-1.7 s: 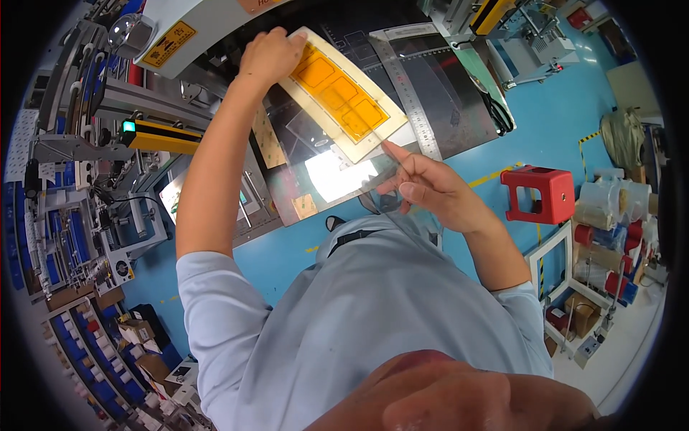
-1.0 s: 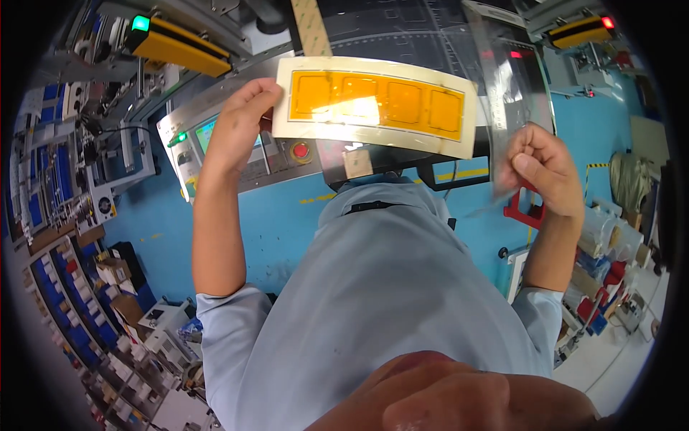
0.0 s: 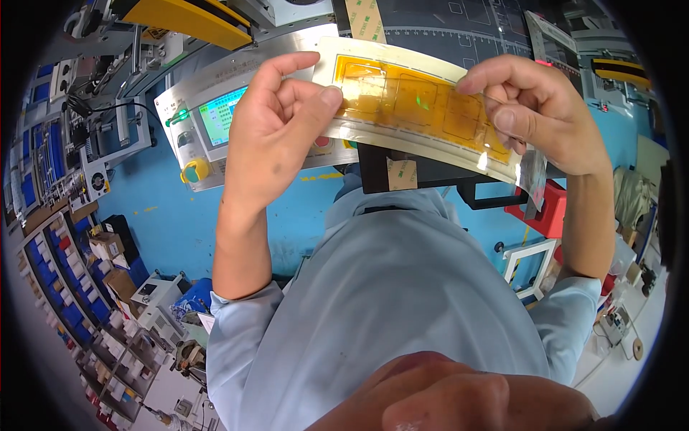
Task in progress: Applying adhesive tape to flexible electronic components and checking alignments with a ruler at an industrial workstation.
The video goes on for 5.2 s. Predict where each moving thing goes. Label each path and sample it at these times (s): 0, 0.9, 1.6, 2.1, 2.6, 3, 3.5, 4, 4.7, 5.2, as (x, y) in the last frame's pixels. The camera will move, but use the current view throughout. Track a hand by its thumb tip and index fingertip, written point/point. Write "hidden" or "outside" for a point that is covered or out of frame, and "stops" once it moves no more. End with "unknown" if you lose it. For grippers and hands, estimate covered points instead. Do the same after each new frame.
clear printed film strip: (441, 119) (451, 124) (445, 128) (440, 137) (431, 139) (426, 140) (424, 135) (442, 129) (428, 140) (428, 139)
left hand: (328, 89)/(322, 67) (332, 97)/(328, 77) (330, 101)/(324, 90) (320, 98)/(317, 85) (314, 98)/(307, 85) (312, 97)/(302, 84) (314, 101)/(310, 88) (329, 101)/(323, 92) (316, 98)/(315, 86) (312, 96)/(306, 83)
right hand: (497, 117)/(465, 88) (547, 154)/(540, 142) (545, 152)/(538, 142) (544, 152)/(539, 148) (540, 147)/(532, 140) stops

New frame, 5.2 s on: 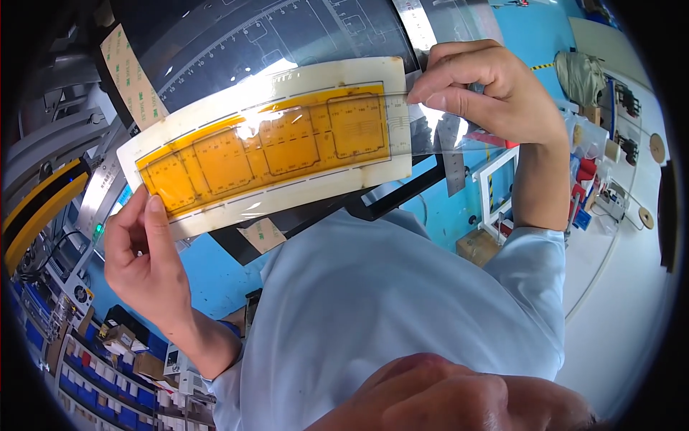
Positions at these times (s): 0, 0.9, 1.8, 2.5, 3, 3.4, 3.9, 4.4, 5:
cream plate with orange four-panel pattern: (267, 143) (255, 134) (188, 161) (188, 161) (188, 161) (262, 95) (243, 26) (273, 12) (282, 10)
clear printed film strip: (306, 142) (513, 112) (338, 225) (258, 376) (253, 365) (262, 379) (293, 420) hidden hidden
steel L-shaped square ruler: (420, 34) (420, 34) (420, 34) (420, 34) (420, 34) (420, 34) (362, 10) (410, 56) (413, 97)
left hand: (150, 202)/(142, 189) (145, 206)/(137, 186) (243, 333)/(231, 294) (237, 372)/(236, 369) (243, 364)/(238, 358) (178, 320)/(168, 302) (184, 55)/(137, 52) outside outside

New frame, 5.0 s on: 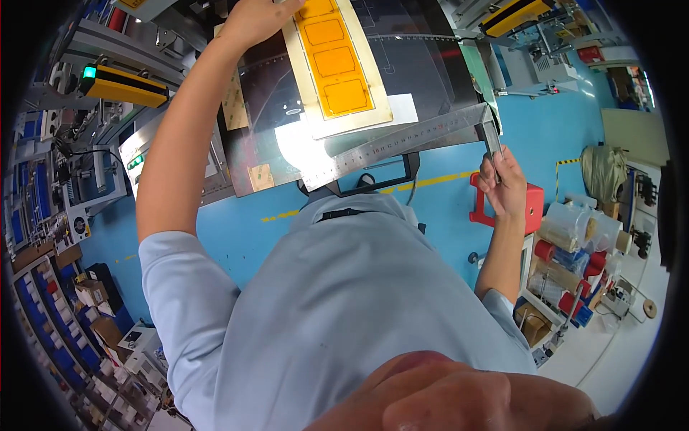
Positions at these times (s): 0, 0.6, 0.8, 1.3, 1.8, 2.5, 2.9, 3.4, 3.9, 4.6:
cream plate with orange four-panel pattern: (332, 56) (332, 57) (330, 49) (317, 46) (325, 45) (322, 41) (322, 42) (320, 44) (320, 45) (309, 45)
steel L-shaped square ruler: (409, 138) (411, 131) (403, 121) (408, 109) (411, 122) (403, 106) (403, 110) (404, 109) (403, 110) (413, 108)
left hand: outside (284, 2)/outside (288, 1)/outside outside outside outside (310, 3)/outside outside outside (300, 4)/outside
right hand: (499, 152)/(490, 148) (501, 155)/(491, 153) (498, 148)/(489, 147) (486, 126)/(476, 123) (488, 132)/(484, 139) (481, 118)/(474, 125) (486, 117)/(476, 125) stops

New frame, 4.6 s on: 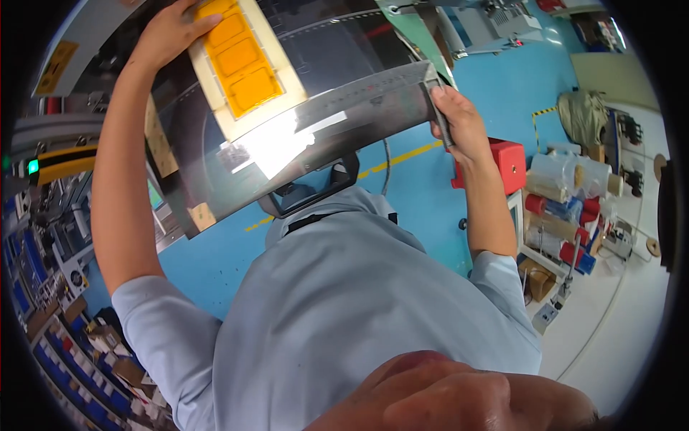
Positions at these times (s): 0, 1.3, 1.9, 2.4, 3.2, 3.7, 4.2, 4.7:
cream plate with orange four-panel pattern: (236, 54) (245, 46) (258, 48) (259, 43) (259, 37) (263, 31) (261, 28) (263, 20)
steel L-shaped square ruler: (350, 97) (343, 106) (418, 166) (393, 199) (392, 190) (400, 197) stops
left hand: (209, 18)/(194, 1) (230, 41)/outside (241, 33)/outside (247, 28)/outside (247, 27)/outside (248, 24)/outside (245, 21)/outside outside
right hand: (435, 86)/(430, 100) (445, 96)/(439, 106) (461, 252)/(469, 239) (405, 295)/(420, 279) (406, 283)/(407, 273) (407, 283)/(408, 271) (406, 286)/(409, 269) (406, 289)/(410, 269)

